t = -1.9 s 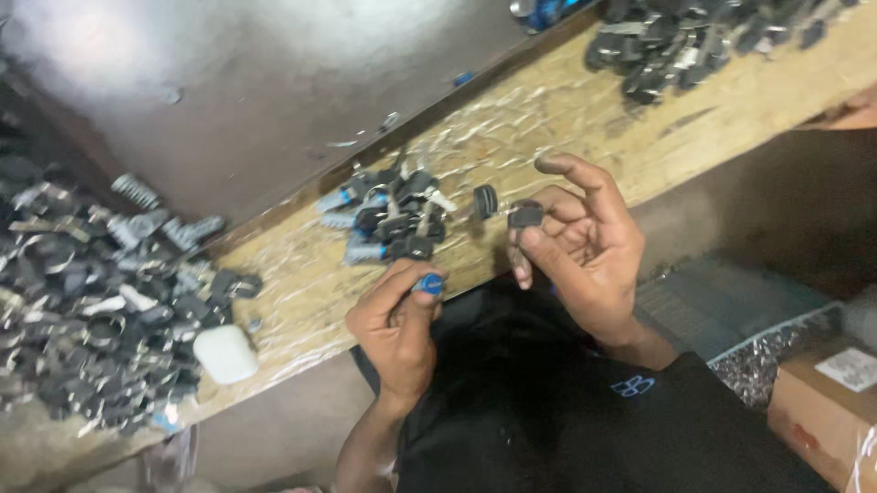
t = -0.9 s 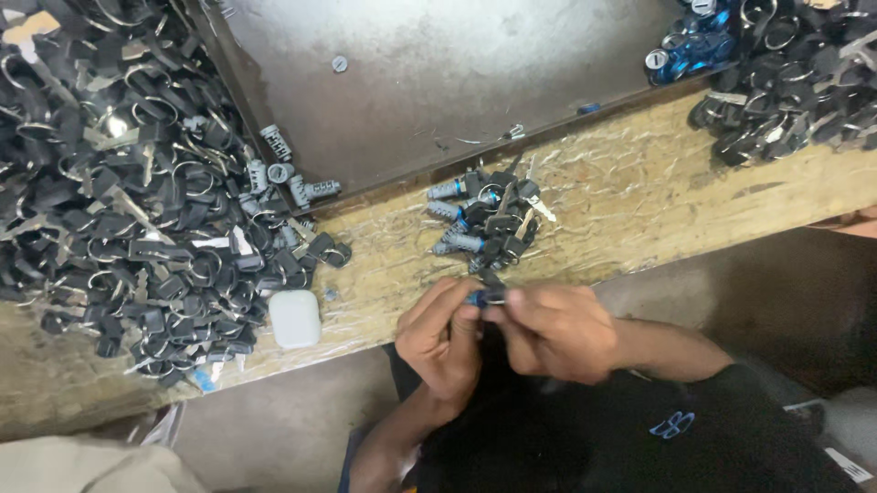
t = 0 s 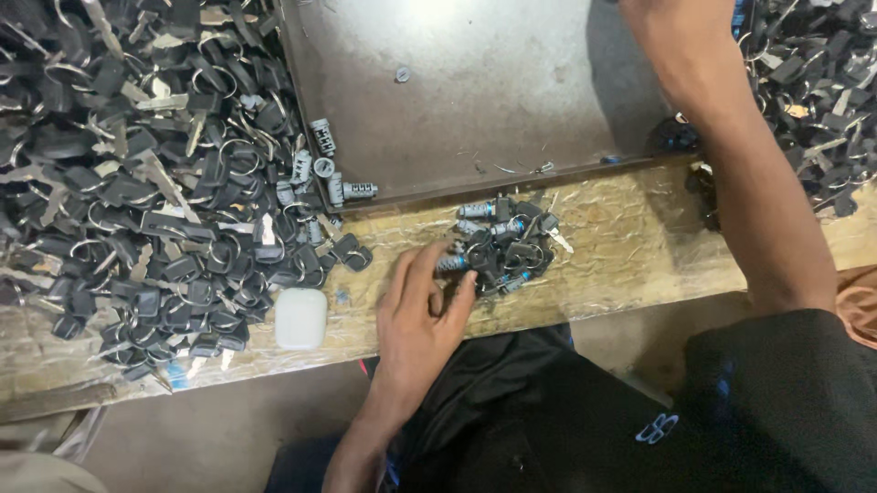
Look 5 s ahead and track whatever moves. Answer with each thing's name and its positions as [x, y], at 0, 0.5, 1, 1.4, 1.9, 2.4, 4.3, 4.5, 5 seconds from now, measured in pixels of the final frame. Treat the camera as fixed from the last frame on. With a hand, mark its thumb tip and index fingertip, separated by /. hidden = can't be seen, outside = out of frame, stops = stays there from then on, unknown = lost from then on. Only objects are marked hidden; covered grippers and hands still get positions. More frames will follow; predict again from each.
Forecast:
grey lock cylinder with blue cap: [452, 263] [437, 240] stops
tiny metal lock part: hidden hidden [485, 282] [491, 281] [499, 281] [507, 280] hidden hidden [499, 311]
left hand: [468, 279]/[447, 245] [499, 285]/[501, 271] [474, 295]/[488, 276] [410, 262]/[410, 251] [405, 253]/[408, 255] [498, 280]/[493, 278] [425, 256]/[428, 258] [473, 279]/[482, 281] [483, 309]/[492, 305]

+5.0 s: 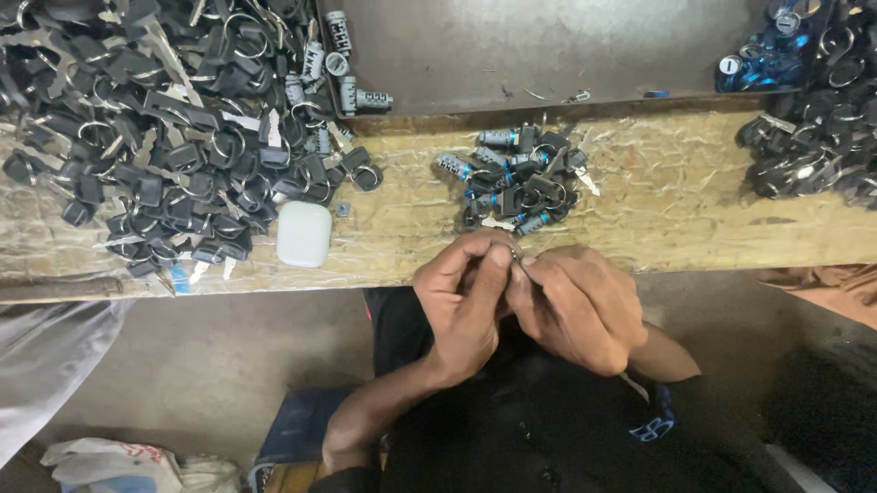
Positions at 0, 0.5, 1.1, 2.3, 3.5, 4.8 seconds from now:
grey lock cylinder: hidden hidden hidden [460, 48] [545, 252] [541, 269]
tiny metal lock part: [515, 255] [513, 251] [500, 246] hidden hidden hidden
left hand: [499, 255]/[509, 252] [498, 251]/[505, 249] [485, 246]/[498, 248] [465, 205]/[461, 209] [525, 250]/[528, 252] [529, 263]/[523, 261]
right hand: [520, 253]/[536, 254] [511, 251]/[523, 248] [503, 251]/[512, 249] [473, 57]/[449, 39] [548, 261]/[555, 233] [541, 285]/[554, 257]

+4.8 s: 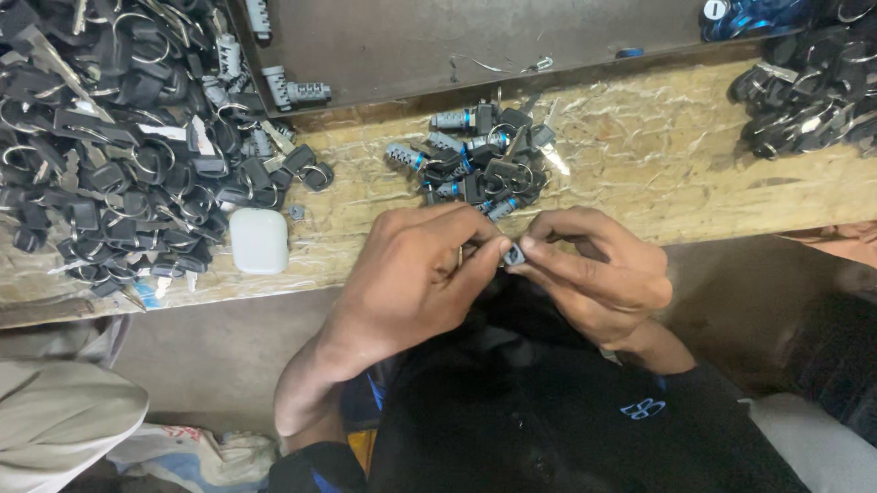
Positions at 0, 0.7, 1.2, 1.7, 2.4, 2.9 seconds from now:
grey lock cylinder: [513, 255] [438, 232] [396, 215] [391, 218] [453, 304] [506, 275]
small blue lock cap: hidden hidden outside [626, 71] [469, 301] [518, 277]
left hand: [498, 250]/[492, 248] [422, 225]/[422, 218] [386, 220]/[377, 201] [383, 214]/[377, 197] [461, 296]/[450, 269] [511, 268]/[518, 260]
right hand: [517, 270]/[526, 241] [545, 208]/[563, 184] outside unknown

